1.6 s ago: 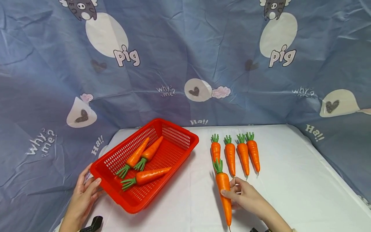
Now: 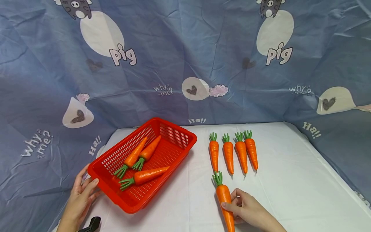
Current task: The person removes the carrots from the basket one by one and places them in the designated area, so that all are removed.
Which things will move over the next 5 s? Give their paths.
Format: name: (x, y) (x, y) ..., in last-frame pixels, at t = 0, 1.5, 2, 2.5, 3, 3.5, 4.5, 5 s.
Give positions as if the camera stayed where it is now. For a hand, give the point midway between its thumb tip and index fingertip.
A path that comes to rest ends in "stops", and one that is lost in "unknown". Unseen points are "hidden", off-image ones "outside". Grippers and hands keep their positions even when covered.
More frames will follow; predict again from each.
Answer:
orange carrot with green top: (225, 204) (222, 198) (221, 197) (218, 198) (218, 198) (218, 198) (215, 200) (215, 200)
right hand: (221, 202) (218, 197) (217, 196) (216, 196) (216, 197) (216, 197) (217, 183) (206, 170)

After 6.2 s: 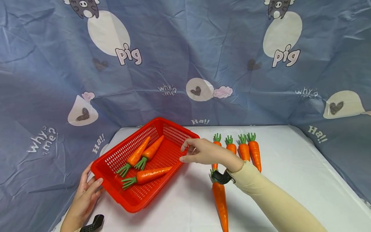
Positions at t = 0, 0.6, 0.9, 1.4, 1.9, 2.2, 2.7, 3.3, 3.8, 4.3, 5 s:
orange carrot with green top: (149, 175) (149, 175) (149, 175) (149, 175) (149, 175) (148, 175) (148, 176) (147, 175) (144, 173) (144, 167) (147, 156)
right hand: (179, 157) (161, 152) (150, 153) (138, 158) (136, 168) (140, 173) (144, 174) (144, 174) (140, 173) (138, 168) (141, 155)

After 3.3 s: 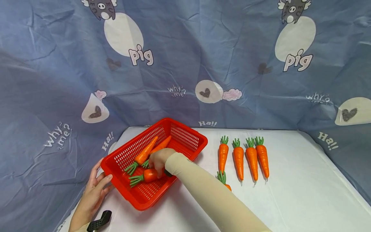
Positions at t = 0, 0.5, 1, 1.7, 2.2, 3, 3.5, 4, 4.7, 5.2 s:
orange carrot with green top: (155, 174) (153, 172) (152, 166) (156, 155) (160, 152) (174, 154) (185, 154) (193, 155) (204, 159) (210, 161)
right hand: (152, 173) (148, 172) (147, 167) (150, 154) (154, 151) (169, 154) (179, 153) (188, 154) (199, 157) (205, 158)

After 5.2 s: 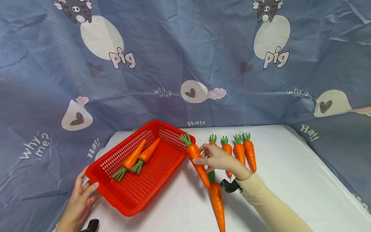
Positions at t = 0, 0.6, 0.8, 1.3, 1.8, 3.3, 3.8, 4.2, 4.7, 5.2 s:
orange carrot with green top: (197, 160) (205, 164) (208, 166) (217, 170) (228, 180) (243, 208) (242, 207) (239, 204) (236, 203) (234, 202)
right hand: (192, 158) (200, 161) (203, 163) (213, 167) (224, 175) (236, 207) (235, 206) (233, 202) (232, 201) (231, 201)

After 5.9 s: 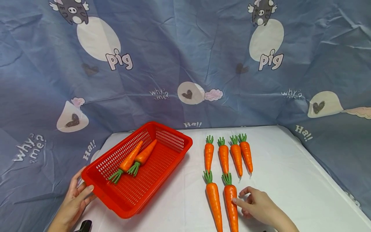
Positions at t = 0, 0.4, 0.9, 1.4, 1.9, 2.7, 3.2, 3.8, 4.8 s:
right hand: (231, 199) (231, 191) (222, 182) (207, 173) (192, 160) (170, 147) (157, 146) (150, 147) (140, 152)

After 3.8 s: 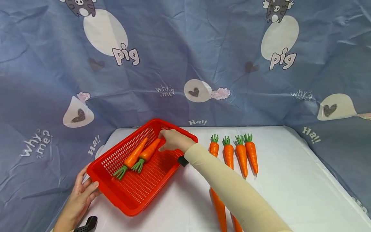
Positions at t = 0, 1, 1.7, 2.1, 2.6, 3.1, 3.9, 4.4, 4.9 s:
orange carrot with green top: (148, 152) (148, 152) (147, 153) (147, 156) (142, 163) (142, 166) (146, 172) (145, 172) (142, 172)
right hand: (155, 145) (145, 150) (144, 154) (143, 157) (140, 163) (144, 167) (139, 172) (137, 173) (133, 172)

